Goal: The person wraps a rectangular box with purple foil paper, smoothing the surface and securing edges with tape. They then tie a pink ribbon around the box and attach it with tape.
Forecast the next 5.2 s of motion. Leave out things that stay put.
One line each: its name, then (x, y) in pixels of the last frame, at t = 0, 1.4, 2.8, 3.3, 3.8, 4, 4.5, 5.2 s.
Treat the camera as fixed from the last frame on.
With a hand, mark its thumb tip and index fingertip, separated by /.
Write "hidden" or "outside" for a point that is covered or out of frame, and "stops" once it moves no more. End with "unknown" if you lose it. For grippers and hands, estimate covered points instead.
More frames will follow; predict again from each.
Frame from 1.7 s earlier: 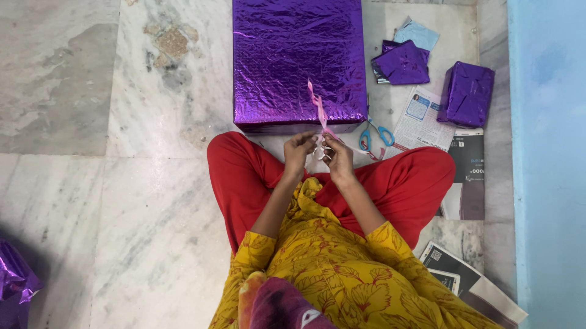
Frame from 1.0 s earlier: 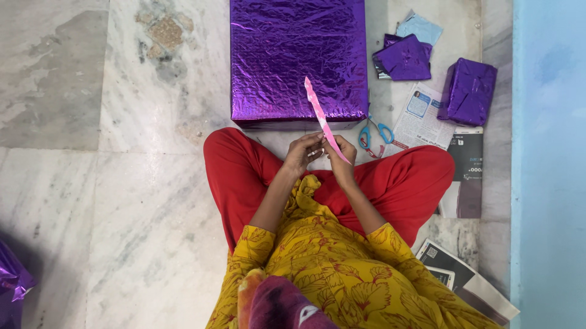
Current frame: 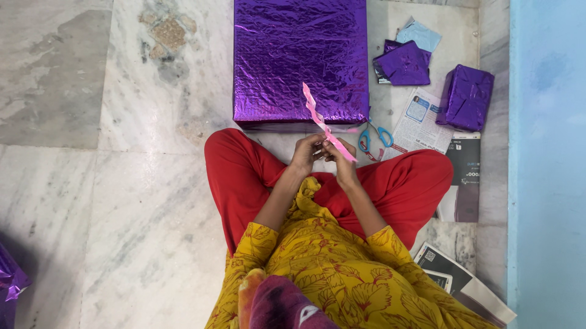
pink ribbon bow: (327, 132) (327, 127) (330, 126) (318, 119) (332, 130) (337, 136) (338, 147) (343, 141)
left hand: (321, 136)/(325, 137) (323, 134)/(327, 130) (331, 133)/(334, 129) (314, 126)/(324, 121) (325, 139)/(330, 132) (330, 145)/(333, 137) (335, 155)/(333, 147) (337, 150)/(333, 145)
right hand: (327, 144)/(324, 144) (325, 160)/(322, 154) (333, 144)/(334, 136) (332, 143)/(328, 142) (332, 151)/(330, 142) (340, 152)/(336, 143) (339, 144)/(335, 139) (341, 141)/(336, 142)

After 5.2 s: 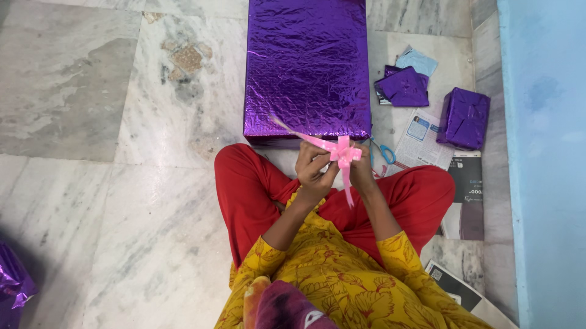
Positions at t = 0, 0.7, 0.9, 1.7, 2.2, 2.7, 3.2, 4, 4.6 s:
pink ribbon bow: (344, 153) (344, 146) (343, 142) (396, 111) (371, 118) (372, 113) (350, 126) (354, 135) (354, 134)
left hand: (338, 160)/(335, 154) (339, 149)/(338, 149) (341, 145)/(337, 143) (325, 144)/(325, 140) (316, 119)/(322, 109) (294, 130)/(299, 127) (349, 135)/(350, 113) (348, 138)/(346, 106) (351, 140)/(352, 118)
right hand: (342, 155)/(338, 155) (376, 140)/(364, 124) (349, 152)/(350, 134) (404, 109)/(413, 95) (379, 117)/(386, 101) (381, 111)/(389, 95) (353, 128)/(360, 108) (366, 129)/(363, 126) (368, 124)/(370, 118)

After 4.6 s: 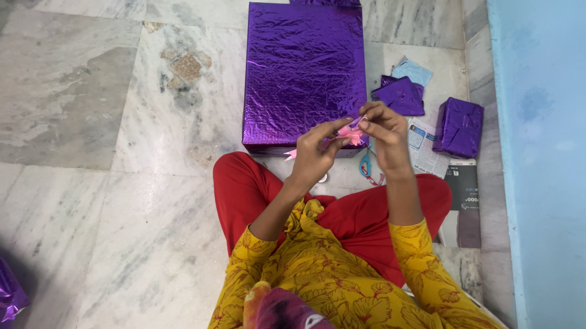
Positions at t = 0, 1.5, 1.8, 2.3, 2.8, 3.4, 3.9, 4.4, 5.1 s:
pink ribbon bow: (351, 133) (344, 120) (344, 121) (345, 121) (342, 119) (344, 119) (341, 115) (339, 114) (332, 104)
left hand: (348, 140)/(349, 118) (335, 123)/(334, 112) (334, 122)/(334, 112) (336, 123)/(336, 113) (334, 121)/(333, 112) (335, 122)/(335, 112) (332, 117)/(331, 108) (328, 113)/(327, 104) (324, 105)/(322, 92)
right hand: (364, 124)/(366, 118) (342, 141)/(346, 140) (341, 145)/(345, 144) (346, 141)/(348, 138) (347, 138)/(349, 139) (346, 136)/(346, 135) (352, 149)/(351, 152) (356, 169)/(356, 172) (379, 138)/(379, 128)

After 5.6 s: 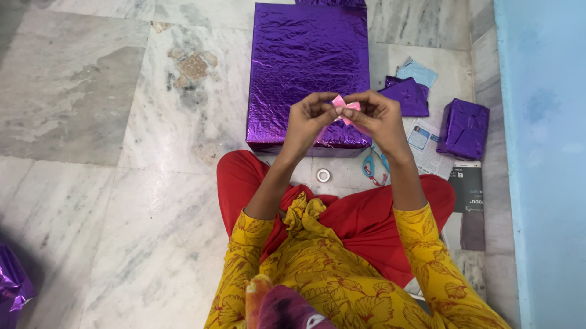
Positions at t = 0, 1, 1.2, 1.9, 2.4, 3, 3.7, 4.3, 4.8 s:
pink ribbon bow: (345, 108) (347, 64) (334, 66) (304, 69) stops
small white tape roll: (323, 175) (323, 175) (323, 175) (323, 175) (323, 175) (323, 175) (323, 175) (341, 167) (335, 151)
left hand: (338, 108)/(338, 96) (300, 138)/(294, 132) (262, 97)/(267, 92) (309, 101)/(310, 106) (244, 91)/(245, 92) (257, 106)/(249, 103) (325, 176)/(319, 159) (347, 177)/(343, 156) (341, 165)/(337, 133)
right hand: (345, 111)/(344, 97) (348, 57)/(349, 50) (335, 59)/(335, 53) (303, 55)/(301, 52) (327, 41)/(330, 34) (374, 111)/(372, 108) (377, 163)/(387, 154) (384, 159)/(385, 150) (354, 149)/(364, 118)

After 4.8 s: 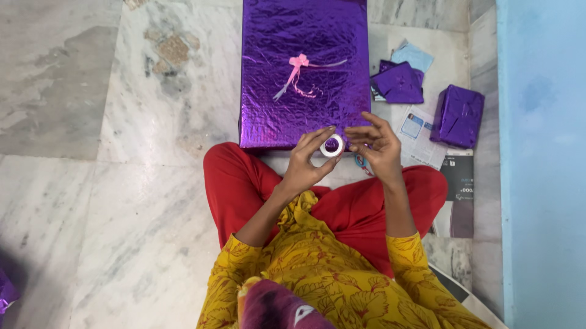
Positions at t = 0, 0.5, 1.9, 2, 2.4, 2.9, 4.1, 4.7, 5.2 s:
small white tape roll: (331, 145) (324, 136) (311, 126) (312, 126) (309, 129) (302, 132) (305, 125) (306, 123) (309, 129)
blue-handled scissors: (361, 159) (361, 159) (361, 159) (361, 159) (361, 159) (361, 159) (408, 125) (364, 158) (361, 157)
left hand: (337, 160)/(334, 128) (334, 147)/(329, 118) (324, 137)/(322, 91) (326, 137)/(317, 90) (323, 140)/(315, 89) (313, 142)/(301, 86) (312, 135)/(300, 83) (313, 131)/(296, 75) (315, 142)/(299, 81)
right hand: (351, 144)/(362, 113) (345, 134)/(367, 108) (340, 110)/(365, 91) (341, 108)/(367, 91) (338, 107)/(362, 85) (386, 105)/(400, 91) (399, 130)/(405, 131) (399, 180)/(359, 167) (399, 186)/(363, 167)

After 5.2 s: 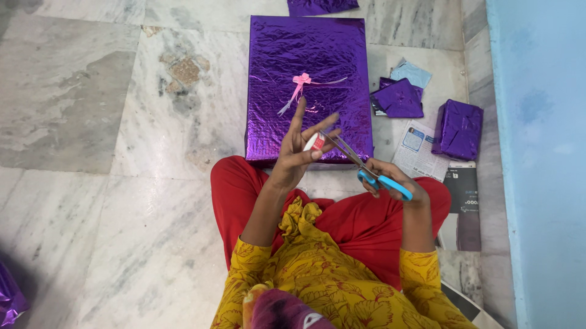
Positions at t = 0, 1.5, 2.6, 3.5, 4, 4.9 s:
small white tape roll: (314, 143) (328, 167) (324, 175) (325, 181) stops
blue-handled scissors: (365, 169) (392, 149) (383, 156) stops
left hand: (320, 155)/(303, 99) (339, 173)/(313, 132) (336, 182)/(321, 147) (333, 161)/(338, 157) (271, 45)/(268, 36) (287, 52)/(282, 37)
right hand: (405, 195)/(368, 180) (386, 150)/(399, 154) (372, 140)/(379, 131) (319, 60)/(322, 49) (296, 27)/(299, 19) (298, 32)/(303, 23)

